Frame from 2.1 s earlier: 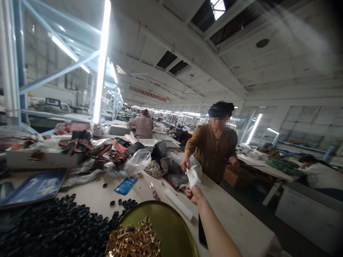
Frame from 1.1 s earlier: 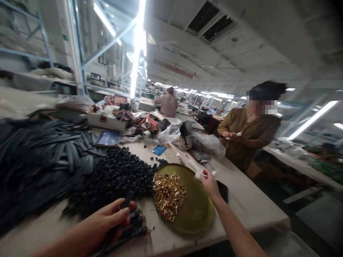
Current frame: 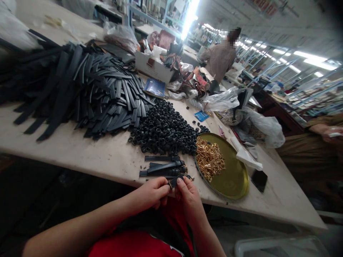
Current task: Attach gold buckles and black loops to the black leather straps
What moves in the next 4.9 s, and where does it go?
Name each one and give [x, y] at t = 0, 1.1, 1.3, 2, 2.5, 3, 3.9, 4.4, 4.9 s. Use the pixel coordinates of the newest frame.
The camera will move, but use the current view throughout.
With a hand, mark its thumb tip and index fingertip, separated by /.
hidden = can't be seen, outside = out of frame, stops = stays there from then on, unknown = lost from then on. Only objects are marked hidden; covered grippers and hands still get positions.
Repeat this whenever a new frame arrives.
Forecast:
black leather strap with gold buckle: [171, 184] [182, 173] [183, 175] [172, 179] [172, 173] [179, 159] [180, 179] [180, 177] [177, 191]
small black loop: hidden hidden hidden hidden hidden [196, 147] [187, 178] [183, 177] [183, 193]
left hand: [174, 186]/[171, 195] [183, 174]/[178, 177] [184, 177]/[180, 180] [174, 181]/[168, 184] [174, 173]/[170, 177] [180, 159]/[179, 163] [183, 182]/[180, 187] [178, 178]/[178, 174] [181, 192]/[176, 187]
right hand: [178, 178]/[177, 186] [223, 166]/[221, 166] [218, 157]/[215, 158] [205, 156]/[202, 154] [194, 146]/[193, 147] [195, 146]/[197, 146] [190, 180]/[184, 179] [190, 178]/[182, 181] [186, 195]/[182, 191]

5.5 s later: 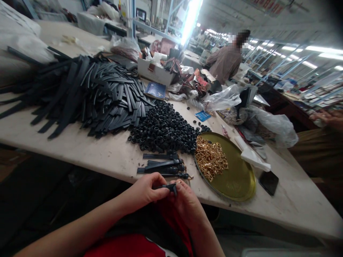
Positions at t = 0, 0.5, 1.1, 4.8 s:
black leather strap with gold buckle: [169, 188] [169, 193] [169, 196] hidden
bunch of buckled black straps: [162, 166] [162, 166] [162, 166] outside
small black loop: [174, 188] [169, 193] [169, 196] hidden
left hand: [171, 191]/[166, 189] [170, 194]/[168, 193] [170, 202]/[164, 213] outside
right hand: [176, 184]/[175, 187] [174, 192]/[173, 193] [174, 198]/[170, 198] unknown

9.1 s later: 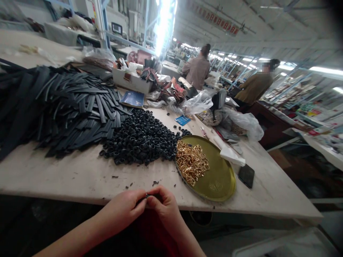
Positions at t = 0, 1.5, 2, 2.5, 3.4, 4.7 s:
black leather strap: [146, 196] [142, 181] [147, 183] [152, 185] [140, 203] [140, 185]
gold buckle: hidden hidden hidden [146, 185] [138, 201] [133, 186]
left hand: [147, 200]/[145, 209] [141, 175]/[139, 183] unknown

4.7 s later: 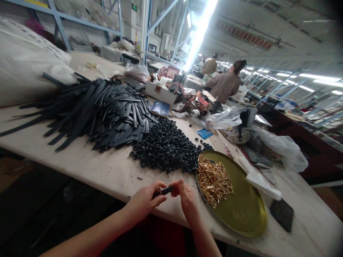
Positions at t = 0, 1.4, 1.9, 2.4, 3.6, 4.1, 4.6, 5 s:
black leather strap: [167, 191] hidden hidden [168, 202] [160, 245] [161, 232] [163, 237] [163, 249]

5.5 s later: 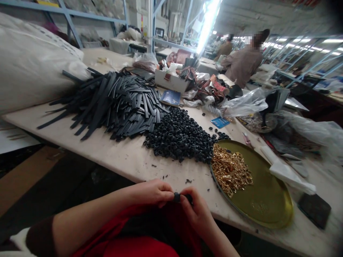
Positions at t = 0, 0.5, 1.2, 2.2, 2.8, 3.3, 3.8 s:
black leather strap: [179, 197] [182, 195] [179, 198] [170, 179] stops
black leather strap: hidden hidden hidden hidden [157, 184] [163, 190] [168, 194]
left hand: [175, 198]/[165, 208] [177, 197]/[170, 206] [176, 203]/[171, 211] [138, 129]/[137, 129] [130, 191]/[122, 191] [142, 191]/[137, 191] [149, 199]/[157, 193]
right hand: [182, 199]/[181, 200] [185, 195]/[182, 191] [184, 200]/[181, 194] [186, 172]/[185, 172] [189, 180]/[186, 172] [195, 191]/[194, 189] [200, 184]/[197, 183]

